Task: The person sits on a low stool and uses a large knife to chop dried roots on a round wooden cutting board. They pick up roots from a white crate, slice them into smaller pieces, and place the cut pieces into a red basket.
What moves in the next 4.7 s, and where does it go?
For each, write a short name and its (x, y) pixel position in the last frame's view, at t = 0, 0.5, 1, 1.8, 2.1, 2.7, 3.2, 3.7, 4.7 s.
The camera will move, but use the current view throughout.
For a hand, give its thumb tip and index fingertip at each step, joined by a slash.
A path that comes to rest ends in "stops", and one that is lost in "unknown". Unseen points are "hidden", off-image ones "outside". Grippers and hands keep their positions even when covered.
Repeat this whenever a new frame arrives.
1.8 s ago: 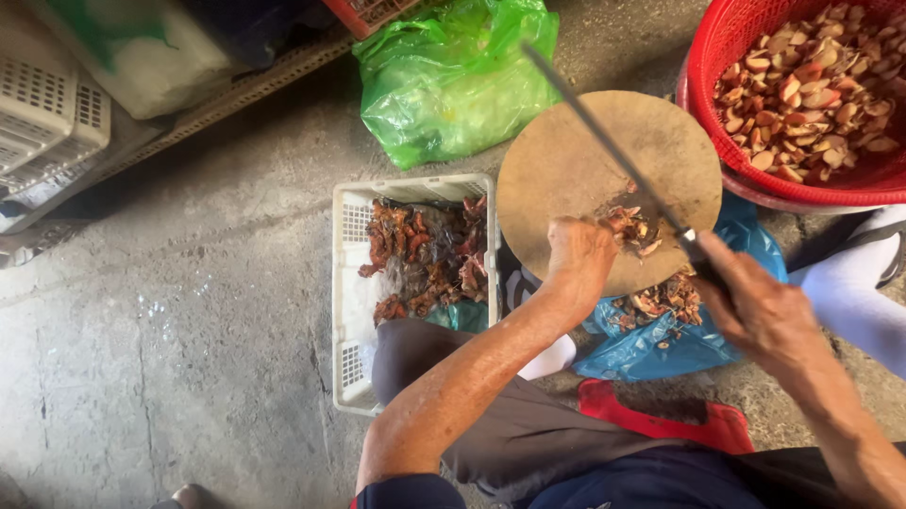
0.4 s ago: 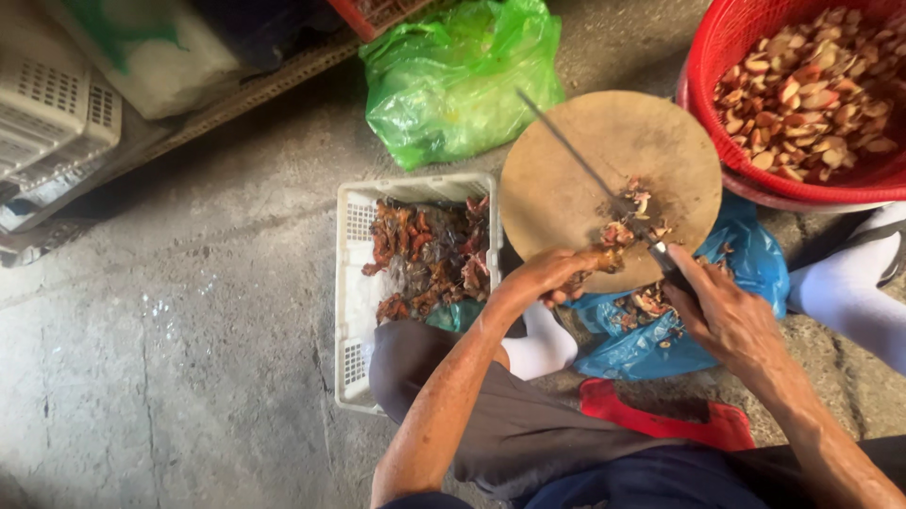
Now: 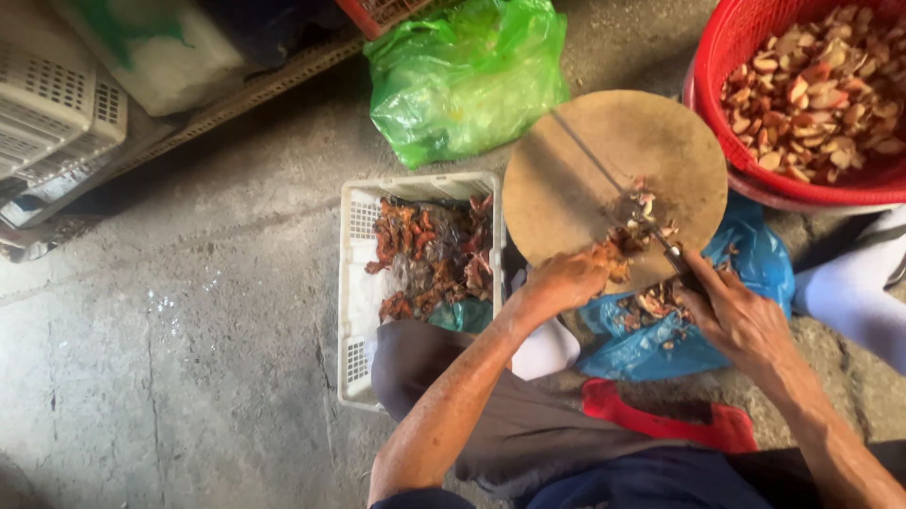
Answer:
large knife with black handle: (637, 206) (642, 208) (640, 215) (612, 212) (600, 242) (605, 235) (600, 237) (605, 221) (604, 225)
knobby brown root: (613, 253) (603, 267) (591, 267) (575, 267) (572, 274) (589, 281) (582, 284) (589, 274) (591, 273)
left hand: (589, 282)/(588, 276) (593, 288)/(581, 276) (582, 278)/(592, 289) (557, 278)/(587, 278) (558, 274)/(588, 278) (573, 288)/(604, 292) (565, 298)/(596, 300) (576, 304)/(595, 301) (600, 327)/(601, 311)
right hand: (684, 298)/(689, 247) (684, 294)/(695, 242) (680, 294)/(687, 246) (669, 314)/(675, 264) (653, 316)/(652, 269) (646, 310)/(652, 265) (646, 313)/(645, 269) (661, 317)/(668, 269) (647, 318)/(652, 272)

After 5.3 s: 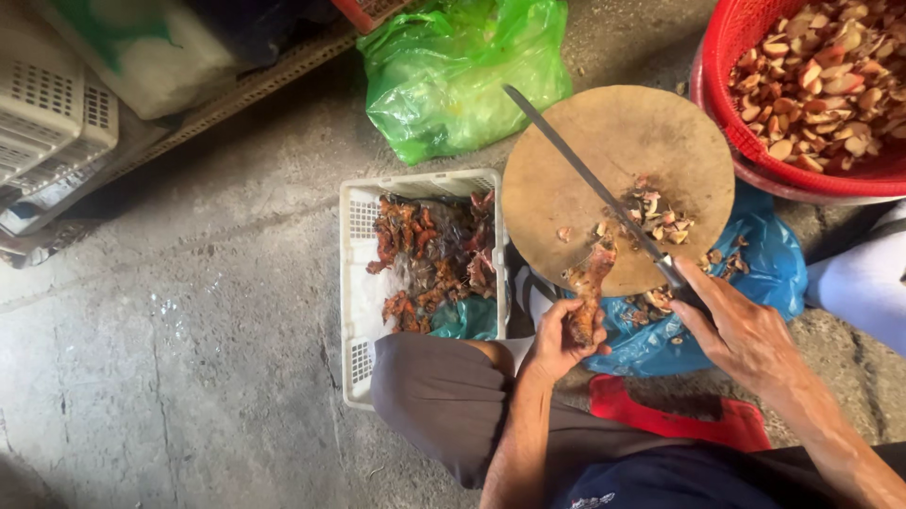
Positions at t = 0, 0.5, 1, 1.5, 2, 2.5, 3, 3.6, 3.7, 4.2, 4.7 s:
large knife with black handle: (617, 209) (627, 210) (620, 234) (626, 227) (855, 199) (897, 202) (851, 206) (676, 188) (655, 201) (642, 211) (637, 222)
knobby brown root: (589, 283) (593, 290) (593, 292) (579, 296) (602, 175) (731, 206) (719, 242) (630, 240) (628, 248) (611, 248) (606, 251)
left hand: (574, 300)/(595, 309) (583, 299)/(597, 317) (584, 296)/(599, 314) (565, 307)/(586, 328) (603, 208)/(596, 196) (724, 242)/(730, 239) (708, 272)/(719, 267) (597, 266)/(582, 253) (600, 266)/(586, 250) (589, 263)/(579, 237) (589, 268)/(577, 248)
right hand: (681, 314)/(687, 260) (691, 322)/(701, 269) (677, 331)/(681, 278) (671, 304)/(676, 256) (857, 344)/(871, 314) (898, 350)/outside (856, 346)/(882, 293) (726, 308)/(745, 254) (704, 299)/(712, 247) (688, 298)/(692, 250) (685, 306)/(687, 255)

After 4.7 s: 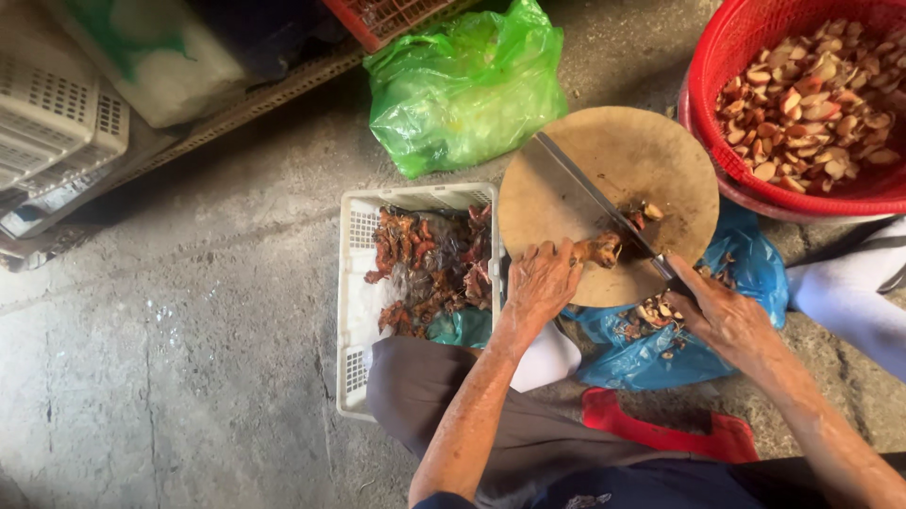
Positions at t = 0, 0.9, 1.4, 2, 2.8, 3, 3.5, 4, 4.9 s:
large knife with black handle: (623, 222) (622, 224) (619, 226) (614, 205) (733, 188) (634, 229) (629, 194) (635, 222) (690, 193)
knobby brown root: (595, 250) (597, 252) (598, 249) (596, 248) (593, 248) (597, 243) (592, 232) (590, 253) (613, 189)
left hand: (578, 266)/(567, 247) (579, 269)/(567, 249) (578, 267)/(568, 245) (575, 265)/(568, 240) (588, 258)/(575, 253) (592, 257)/(577, 242) (590, 245)/(579, 238) (567, 271)/(568, 243) (606, 212)/(585, 198)
right hand: (669, 302)/(670, 253) (671, 300)/(671, 250) (674, 304)/(674, 256) (678, 305)/(684, 254) (752, 283)/(767, 242) (681, 318)/(685, 272) (680, 302)/(691, 251) (677, 304)/(686, 259) (728, 311)/(746, 262)

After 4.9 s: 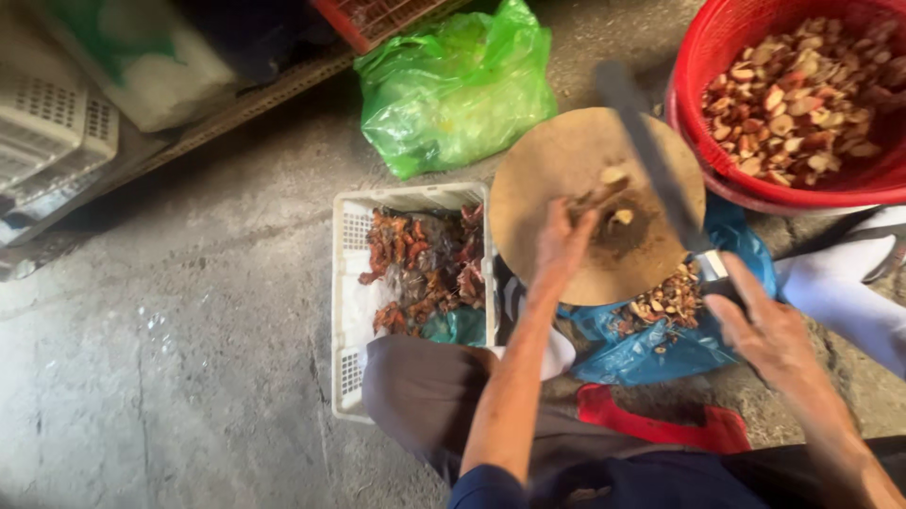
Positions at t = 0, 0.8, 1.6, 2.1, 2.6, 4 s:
large knife with black handle: (671, 195) (647, 193) (618, 221) (611, 224) (610, 225) (598, 224)
knobby brown root: (597, 192) (602, 233) (605, 236) (596, 236) (590, 241) (583, 249)
left hand: (591, 215)/(571, 201) (591, 249)/(572, 243) (596, 245)/(578, 233) (590, 245)/(571, 235) (585, 255)/(563, 246) (576, 264)/(563, 242)
right hand: (710, 309)/(726, 261) (693, 304)/(710, 253) (659, 293)/(661, 247) (659, 297)/(658, 254) (658, 298)/(659, 252) (641, 300)/(642, 254)

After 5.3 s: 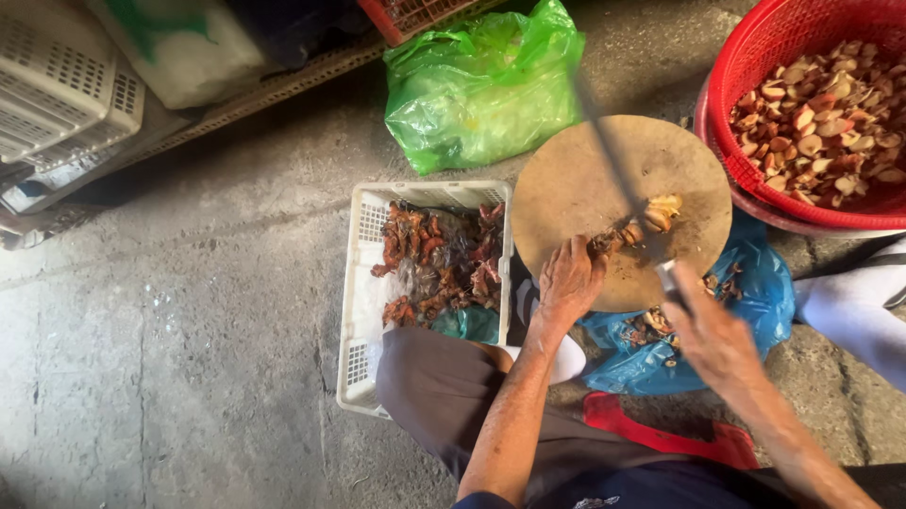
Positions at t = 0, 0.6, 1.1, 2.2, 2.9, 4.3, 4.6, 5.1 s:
large knife with black handle: (633, 202) (639, 212) (662, 243) (656, 199) (653, 196) (636, 227) (619, 228) (661, 210)
knobby brown root: (609, 242) (610, 240) (605, 249) (616, 244) (616, 243) (626, 232) stops
left hand: (600, 256)/(586, 239) (602, 258)/(585, 245) (605, 259)/(587, 245) (622, 267)/(613, 248) (615, 264)/(607, 251) (635, 249)/(614, 237) (634, 247)/(609, 246) (620, 248)/(610, 248)
right hand: (665, 312)/(668, 275) (681, 314)/(692, 271) (715, 313)/(713, 273) (688, 313)/(706, 267) (695, 306)/(704, 257) (670, 305)/(681, 261) (677, 310)/(674, 265) (689, 299)/(709, 250)

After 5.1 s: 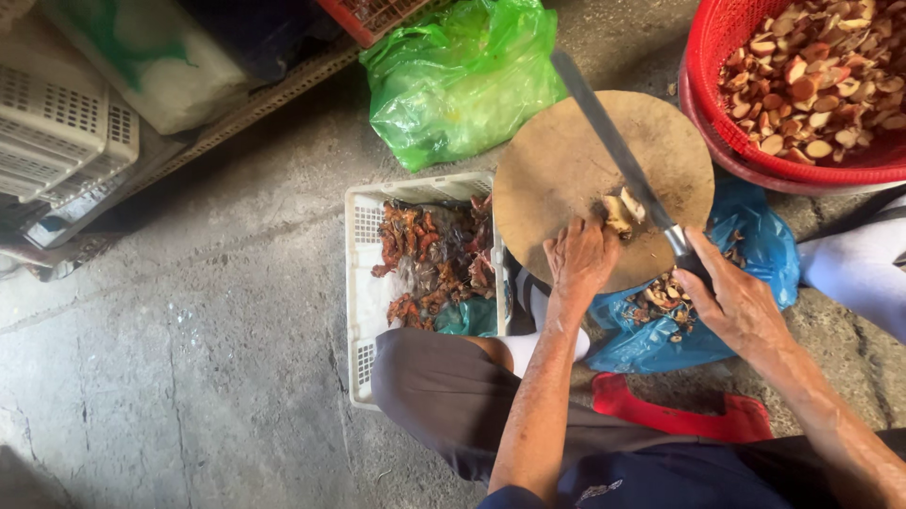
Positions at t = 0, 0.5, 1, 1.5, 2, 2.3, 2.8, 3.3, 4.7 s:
large knife with black handle: (643, 189) (628, 201) (682, 181) (774, 200) (743, 208) (659, 237) (670, 213) (617, 208) (615, 210)
knobby brown root: (612, 213) (607, 209) (606, 219) (599, 218) (599, 218) (599, 218) (605, 210) (591, 221) (592, 221)
left hand: (609, 232)/(600, 232) (615, 228)/(604, 229) (596, 225)/(588, 221) (668, 233)/(680, 210) (693, 322)/(694, 296) (589, 241)/(584, 239) (601, 223)/(597, 201) (594, 234)/(591, 220) (601, 231)/(593, 219)
right hand: (679, 279)/(695, 227) (662, 287)/(666, 241) (719, 285)/(734, 234) (798, 307)/(821, 255) (772, 316)/(792, 264) (708, 323)/(717, 274) (712, 309)/(725, 256) (665, 279)/(666, 236) (661, 286)/(661, 239)

